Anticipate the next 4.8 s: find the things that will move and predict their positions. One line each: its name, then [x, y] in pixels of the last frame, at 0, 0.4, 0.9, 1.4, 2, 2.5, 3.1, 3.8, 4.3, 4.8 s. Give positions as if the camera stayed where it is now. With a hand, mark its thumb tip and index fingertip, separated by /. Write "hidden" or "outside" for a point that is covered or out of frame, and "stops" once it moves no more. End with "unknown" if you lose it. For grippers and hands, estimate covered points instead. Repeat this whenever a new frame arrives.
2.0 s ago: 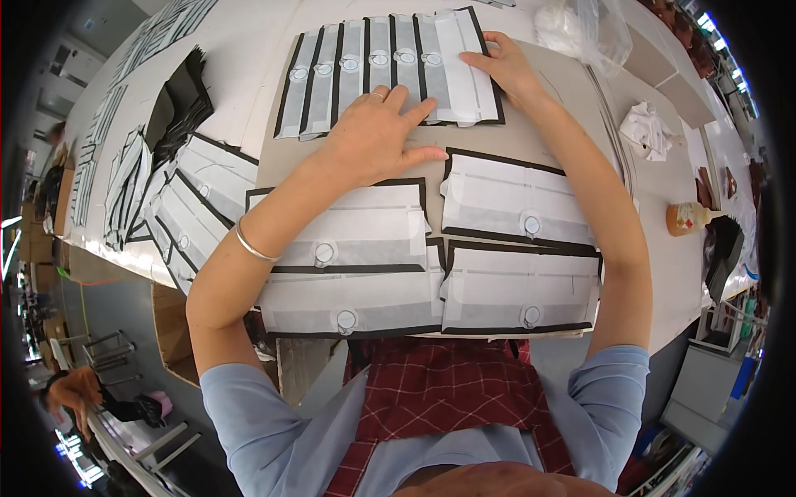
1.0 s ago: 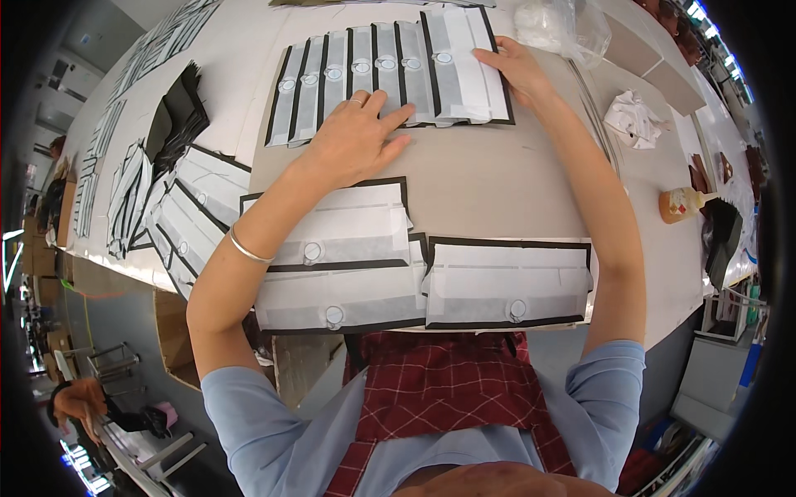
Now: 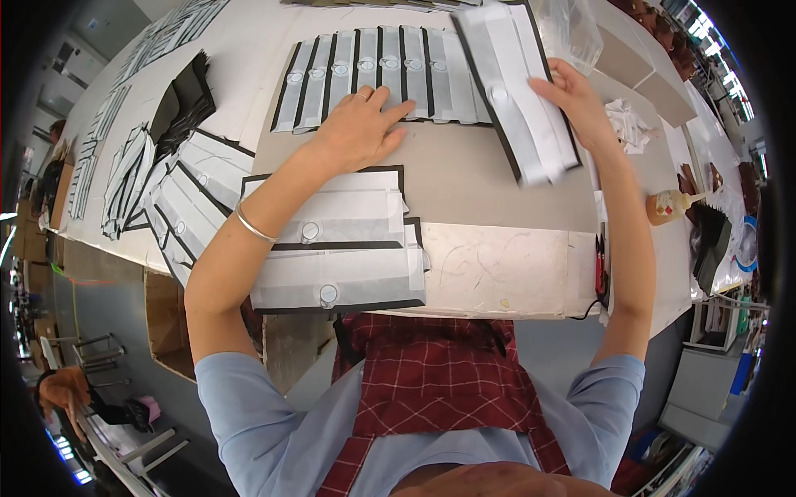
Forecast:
black-edged white fabric panel: [519, 93] [488, 76] [424, 58] stops
black-edged white fabric panel: [327, 209] [327, 209] [322, 213] [471, 50] [513, 80] [487, 71] [443, 58] stops
black-edged white fabric panel: [336, 273] [336, 273] [336, 273] [337, 265] [346, 263] [475, 96] [522, 83] [490, 63] stops
black-edged white fabric panel: [291, 87] [291, 87] [291, 87] [291, 87] [291, 87] [291, 87] [291, 87] [291, 87] [274, 80] [273, 79]
left hand: [397, 130]/[410, 104] [400, 133]/[412, 105] [272, 219]/[261, 183] [296, 273]/[283, 222] [296, 253]/[279, 240] [411, 115]/[413, 53] [414, 202]/[414, 142] [346, 113]/[337, 84] [274, 91]/[264, 106] [275, 96]/[248, 86]
right hand: [530, 87]/[528, 74] [498, 67]/[511, 53] [357, 198]/[354, 154] [493, 50]/[498, 33] [519, 88]/[534, 78] [500, 88]/[498, 74] [525, 78]/[528, 71] [506, 139]/[512, 107] [508, 144]/[505, 124] [432, 134]/[427, 100]

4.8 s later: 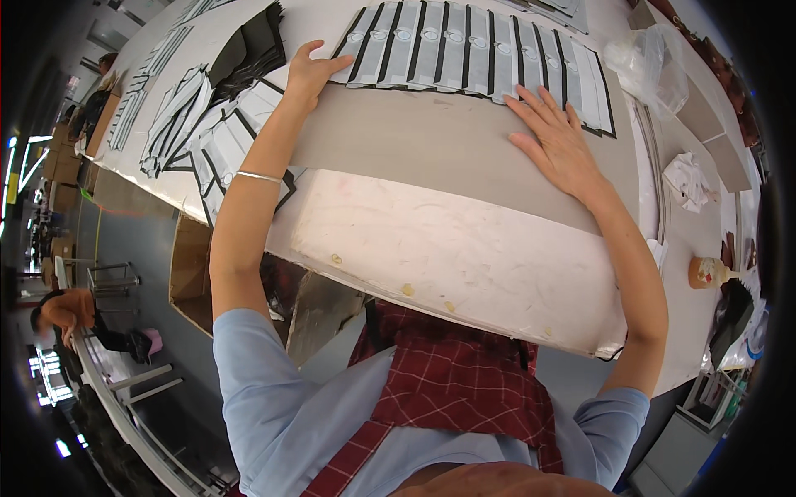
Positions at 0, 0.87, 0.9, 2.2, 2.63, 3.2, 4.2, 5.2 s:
black-edged white fabric panel: [552, 67] [552, 67] [552, 67] [552, 67] [552, 67] [552, 67] [552, 67] [547, 48]
black-edged white fabric panel: [352, 43] [338, 45] [338, 45] [338, 45] [334, 41] [328, 47] [344, 35] [356, 31]
large grey cardboard sheet: [463, 111] [463, 111] [463, 111] [463, 111] [463, 111] [463, 111] [463, 111] [479, 94]
left hand: [352, 61]/[322, 46] [334, 63]/[308, 46] [334, 63]/[308, 46] [339, 52]/[343, 54] [333, 47]/[335, 52] [347, 62]/[333, 61] [359, 50]/[349, 49] [444, 79]/[434, 45]

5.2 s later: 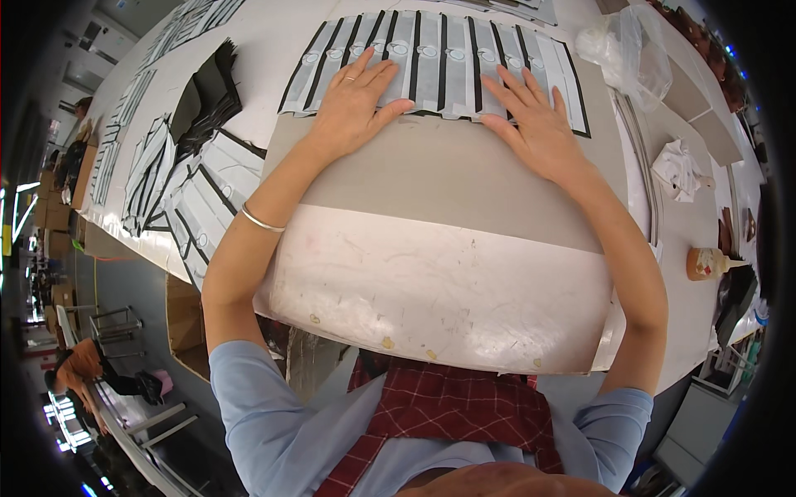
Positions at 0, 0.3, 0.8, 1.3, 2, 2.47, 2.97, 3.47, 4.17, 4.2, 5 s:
black-edged white fabric panel: [428, 62] [435, 64] [431, 44] [437, 39] [415, 50] [415, 50] [415, 50] [415, 50] hidden hidden hidden
black-edged white fabric panel: [458, 66] [465, 68] [459, 45] [468, 42] [438, 73] [438, 73] [438, 73] [438, 73] [438, 73] [438, 73] hidden
black-edged white fabric panel: [489, 65] [495, 71] [489, 49] [500, 46] [474, 70] [474, 70] [474, 70] [474, 70] [474, 70] [474, 70] hidden
black-edged white fabric panel: [558, 80] [563, 84] [555, 60] [555, 61] [539, 61] stops
black-edged white fabric panel: [306, 66] [313, 63] [314, 52] [317, 45] [305, 54] [305, 54] hidden hidden hidden hidden hidden
large grey cardboard sheet: [438, 129] [441, 129] [445, 105] [464, 100] [420, 106] stops
black-edged white fabric panel: hidden hidden hidden hidden [251, 177] [246, 171] [185, 220] [459, 257] [371, 266] [372, 265] [386, 340]
black-edged white fabric panel: hidden hidden hidden hidden [218, 225] [233, 211] [196, 264] [217, 345] [242, 387] [236, 383] [362, 297]
left hand: [405, 104]/[392, 67] [411, 109]/[406, 70] [414, 83]/[404, 49] [397, 74]/[393, 44] [206, 260]/[176, 234] [214, 243]/[177, 229] [195, 254]/[180, 237] [244, 289]/[234, 299] [198, 337]/[198, 350] [192, 328]/[192, 346] [297, 177]/[347, 111]
right hand: [487, 121]/[491, 81] [501, 132]/[507, 97] [498, 94]/[506, 64] [496, 126]/[506, 88] [410, 180]/[399, 144] [261, 191]/[279, 144] [206, 192]/[195, 176] [496, 250]/[482, 220] [385, 262]/[384, 251] [381, 263]/[384, 253] [493, 312]/[455, 172]

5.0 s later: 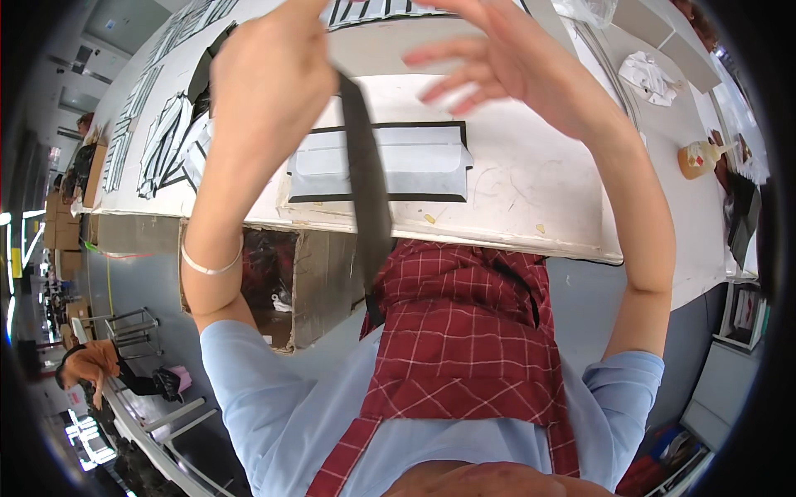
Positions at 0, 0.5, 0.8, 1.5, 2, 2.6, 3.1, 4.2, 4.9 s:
black-edged white fabric panel: [386, 162] [386, 162] [366, 175] [360, 179] stops
black-edged white fabric panel: [366, 174] [500, 150] [545, 196] [557, 160] [504, 152] [536, 159] [348, 107] stops
black-edged white fabric panel: [226, 166] [226, 166] [226, 166] [226, 166] [226, 166] [226, 166] [226, 166] [233, 174] [106, 229]
left hand: [304, 46]/[339, 6] [474, 3]/outside [383, 201]/[390, 147] [452, 186]/[445, 168] [439, 145]/[434, 142] [247, 244]/[222, 205] [385, 269]/[391, 194] [212, 172]/[215, 172] [109, 271]/[95, 240]
right hand: [463, 64]/[420, 21] [543, 139]/[518, 96] [575, 177]/[548, 152] [599, 144]/[587, 122] [583, 175]/[572, 155] [565, 135]/[572, 113] [381, 50]/[364, 46] [237, 158]/[256, 133] [137, 233]/[143, 210]

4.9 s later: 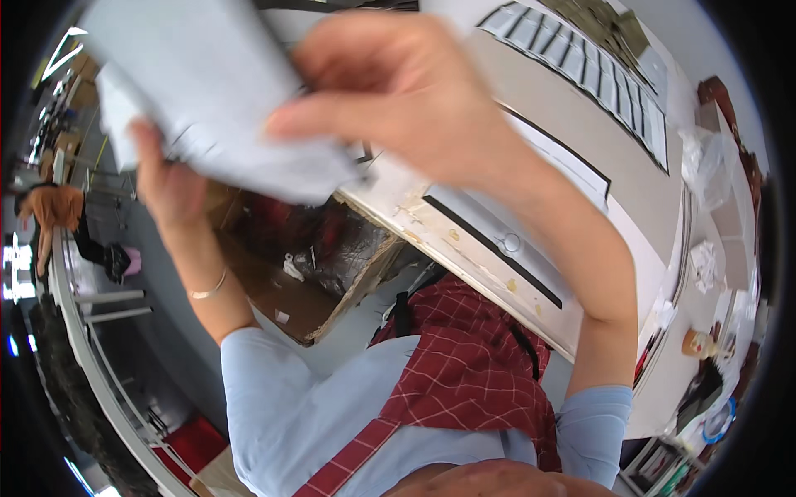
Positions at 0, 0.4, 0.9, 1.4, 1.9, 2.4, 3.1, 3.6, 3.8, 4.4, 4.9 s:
black-edged white fabric panel: [218, 87] [245, 183] [550, 112] [542, 112] [532, 112] stops
black-edged white fabric panel: [124, 112] [134, 152] [200, 50] [573, 113] [647, 187] [703, 271] [616, 303] [588, 284] [581, 293] [605, 301] [605, 301]
black-edged white fabric panel: hidden [338, 102] [338, 102] [338, 102] [338, 102] [338, 102] [338, 102] [338, 102] [338, 102] [324, 129] [324, 114]
left hand: [156, 132]/[159, 84] [108, 159]/[106, 158] [149, 101]/[172, 72] [482, 65]/[484, 60] [620, 257]/[609, 242] [414, 313]/[415, 314] [504, 202]/[535, 165] [483, 168]/[516, 159] [468, 154]/[508, 140] [319, 144]/[302, 113] [287, 110]/[279, 83]
right hand: [281, 129]/[293, 102] [337, 132]/[321, 101] [559, 94]/[553, 84] [607, 96]/[589, 82] [649, 169]/[646, 156] [725, 280]/[725, 260] [629, 313]/[631, 289] [605, 295]/[611, 258] [604, 306]/[613, 267] [403, 132]/[405, 99] [320, 115]/[330, 104]

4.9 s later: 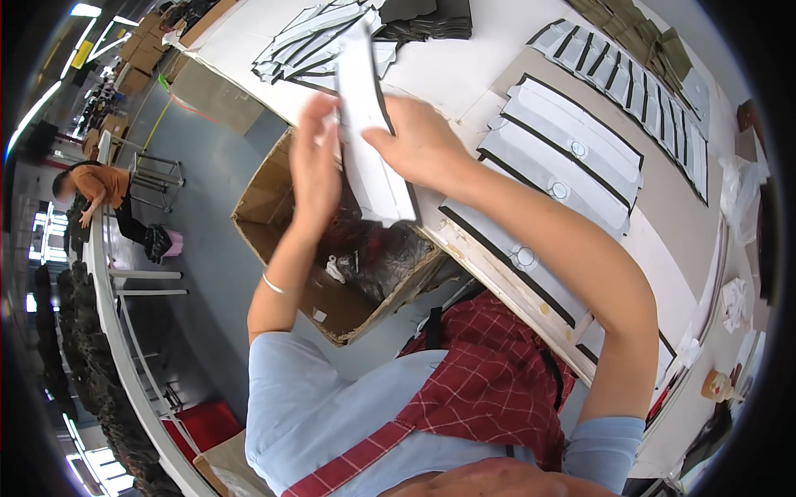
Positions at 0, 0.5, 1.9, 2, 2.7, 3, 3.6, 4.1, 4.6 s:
black-edged white fabric panel: [369, 130] [595, 92] [638, 277] [630, 277] stops
bunch of black-edged white fabric panels: [305, 43] [305, 43] [336, 50] [340, 45] [367, 61] [409, 109] [292, 32] [412, 102] [381, 117]
black-edged white fabric panel: hidden hidden hidden hidden [478, 49] [515, 61] [735, 222] [658, 235] [721, 229]
left hand: [334, 124]/[326, 96] [351, 83]/[331, 66] [316, 61]/[320, 69] [319, 59]/[322, 65] [370, 43]/[324, 5] [371, 33]/[380, 24] [238, 20]/[263, 19] [367, 11]/[399, 26] [332, 19]/[367, 21]
right hand: [366, 132]/[376, 121] [627, 70]/[618, 53] [658, 277]/[658, 257] [668, 251]/[671, 227] [433, 46]/[422, 59] [490, 59]/[490, 50] unknown

